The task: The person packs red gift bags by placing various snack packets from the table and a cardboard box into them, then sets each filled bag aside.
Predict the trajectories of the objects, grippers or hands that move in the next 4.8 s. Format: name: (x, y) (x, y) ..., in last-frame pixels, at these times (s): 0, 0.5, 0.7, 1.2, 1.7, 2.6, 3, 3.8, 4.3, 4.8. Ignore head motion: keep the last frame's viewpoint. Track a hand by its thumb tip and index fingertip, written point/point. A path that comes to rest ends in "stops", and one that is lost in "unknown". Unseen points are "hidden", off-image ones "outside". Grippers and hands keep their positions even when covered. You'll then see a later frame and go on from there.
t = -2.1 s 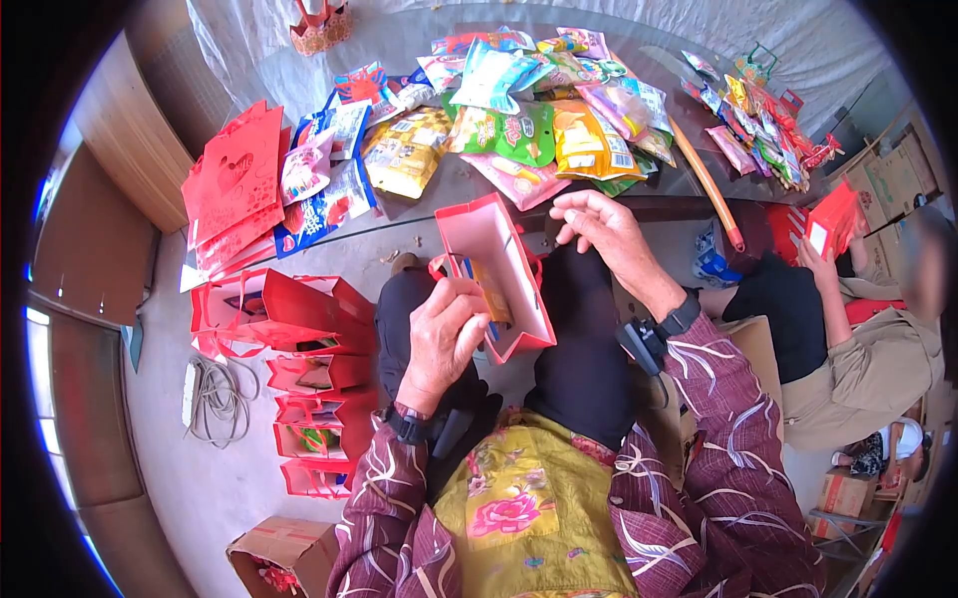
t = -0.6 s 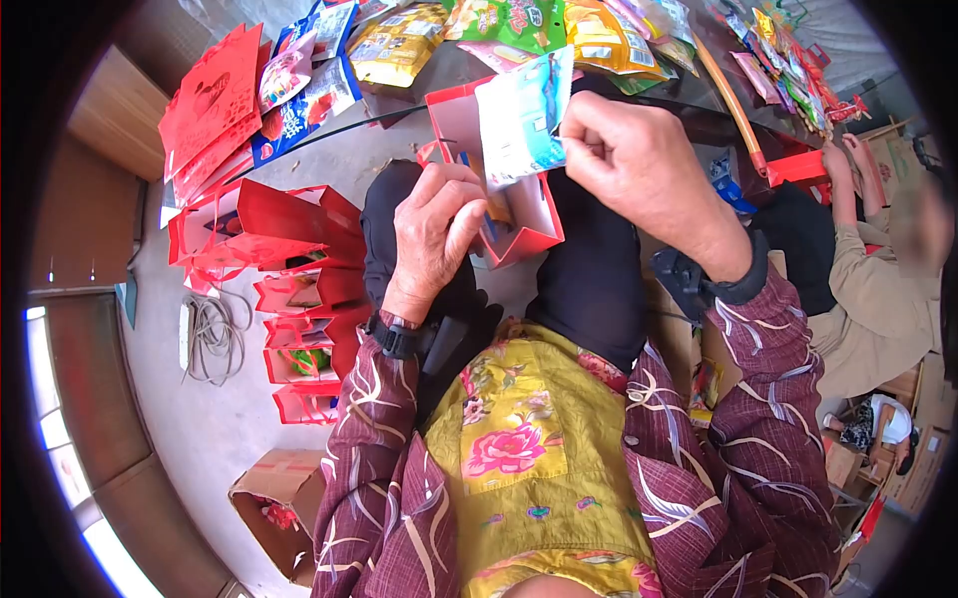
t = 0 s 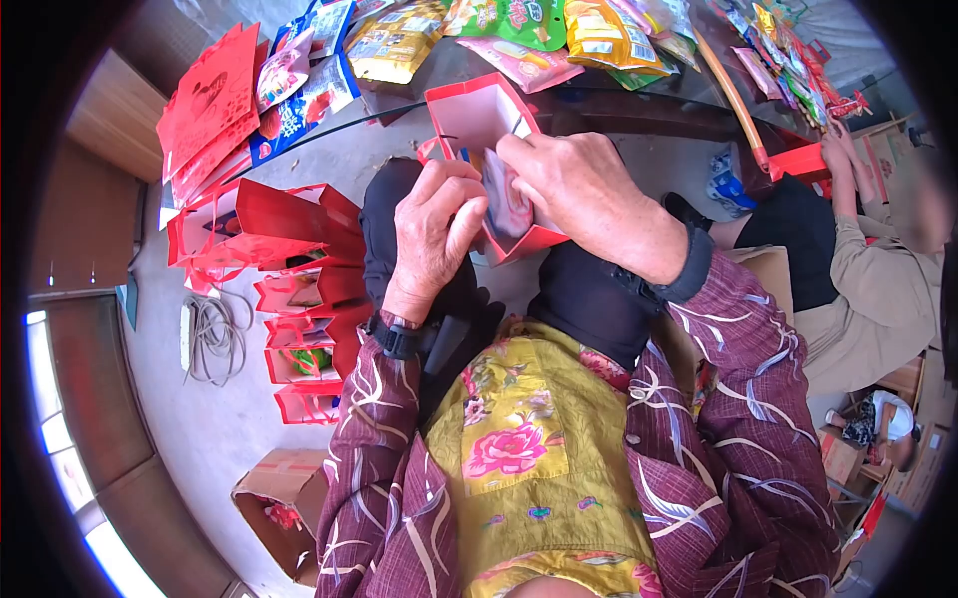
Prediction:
open red gift bag: (488, 161) (499, 180) (503, 180) (514, 159) (517, 166) (503, 171) stops
left hand: (489, 197)/(478, 195) (483, 211)/(470, 216) (486, 214)/(471, 219) (510, 210)/(485, 179) (466, 183)/(462, 167) (420, 215)/(423, 199) (398, 202)/(402, 170) unknown
right hand: (520, 175)/(524, 165) (548, 240)/(564, 232) (556, 219)/(574, 214) (597, 169)/(592, 176) (584, 164)/(580, 176) (578, 177)/(572, 178) (578, 176)/(575, 180) (570, 181)/(570, 182) stops

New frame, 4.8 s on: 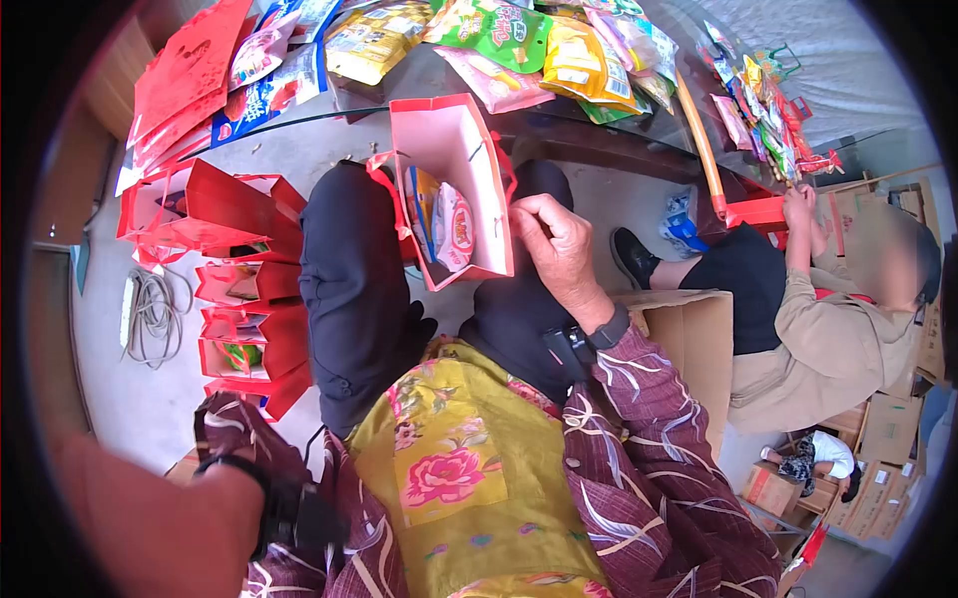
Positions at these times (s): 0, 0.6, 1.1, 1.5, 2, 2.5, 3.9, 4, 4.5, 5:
lilac and yellow snack packet: (623, 40) (623, 40) (623, 40) (623, 40) (623, 40) (624, 40) (487, 107) (476, 103) (433, 156) (432, 167)
right hand: (516, 213)/(518, 212) (527, 214)/(526, 213) (525, 214)/(529, 216) (534, 215)/(535, 214) (628, 150)/(621, 145) (628, 64)/(656, 38) (572, 114)/(554, 123) (566, 107)/(548, 121) (482, 153)/(475, 131) (529, 178)/(527, 139)

